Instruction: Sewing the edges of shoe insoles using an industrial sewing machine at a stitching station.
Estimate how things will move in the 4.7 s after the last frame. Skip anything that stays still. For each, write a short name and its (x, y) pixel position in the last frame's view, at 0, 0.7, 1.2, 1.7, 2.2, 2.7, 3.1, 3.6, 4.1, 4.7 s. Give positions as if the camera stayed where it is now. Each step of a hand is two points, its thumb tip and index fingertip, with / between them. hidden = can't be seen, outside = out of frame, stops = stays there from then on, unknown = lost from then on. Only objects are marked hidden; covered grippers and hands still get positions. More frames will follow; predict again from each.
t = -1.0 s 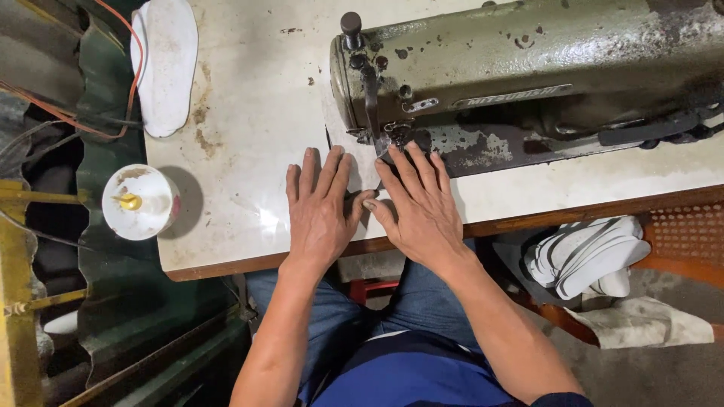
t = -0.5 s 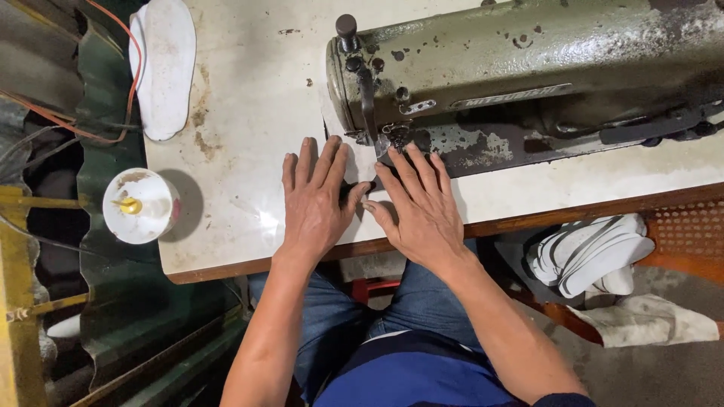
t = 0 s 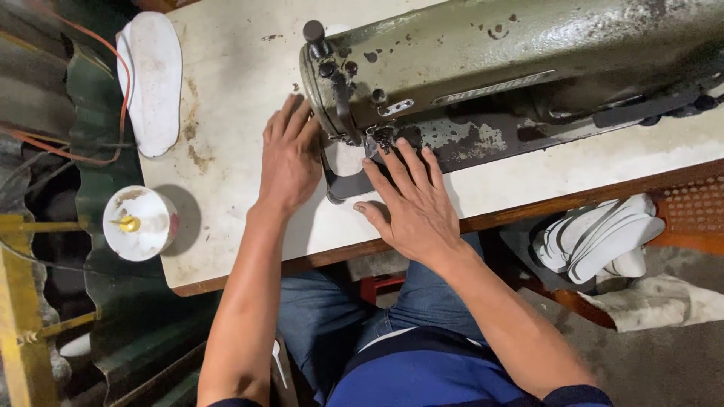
white shoe insole: (313, 127) (304, 119) (292, 125) (297, 166) (328, 190) (348, 191) (348, 192) (347, 189) (347, 182) (344, 177)
left hand: (302, 142)/(324, 110) (319, 130)/(316, 109) (313, 150)/(303, 125) (316, 189)/(306, 165) (346, 230)/(331, 206) (371, 259)/(357, 225) (368, 258)/(353, 222) (366, 252)/(349, 216) (361, 248)/(343, 212) (354, 235)/(337, 204)

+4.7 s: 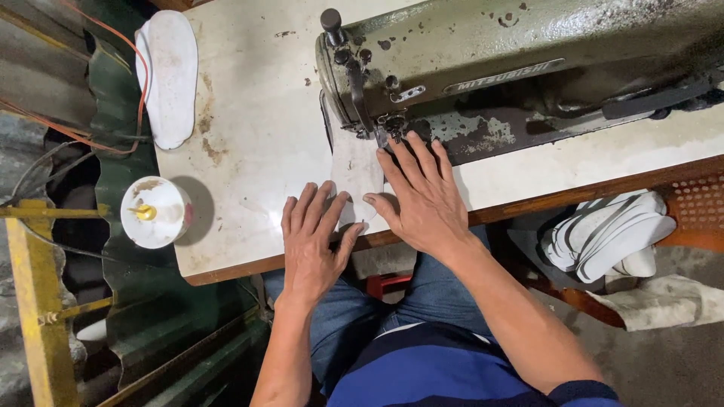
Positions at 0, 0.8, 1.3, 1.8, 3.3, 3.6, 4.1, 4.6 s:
white shoe insole: (355, 168) (353, 162) (352, 155) (347, 150) (344, 138) (349, 139) (351, 147) (355, 148)
left hand: (364, 225)/(347, 195) (361, 214)/(342, 186) (360, 211)/(340, 182) (359, 210)/(340, 180) (359, 196)/(344, 166) (362, 197)/(345, 166) stops
right hand: (366, 197)/(378, 155) (364, 197)/(379, 153) (364, 198)/(378, 153) (362, 197)/(377, 151) (363, 198)/(377, 152) (385, 219)/(393, 169) (501, 245)/(524, 218) (698, 297)/outside

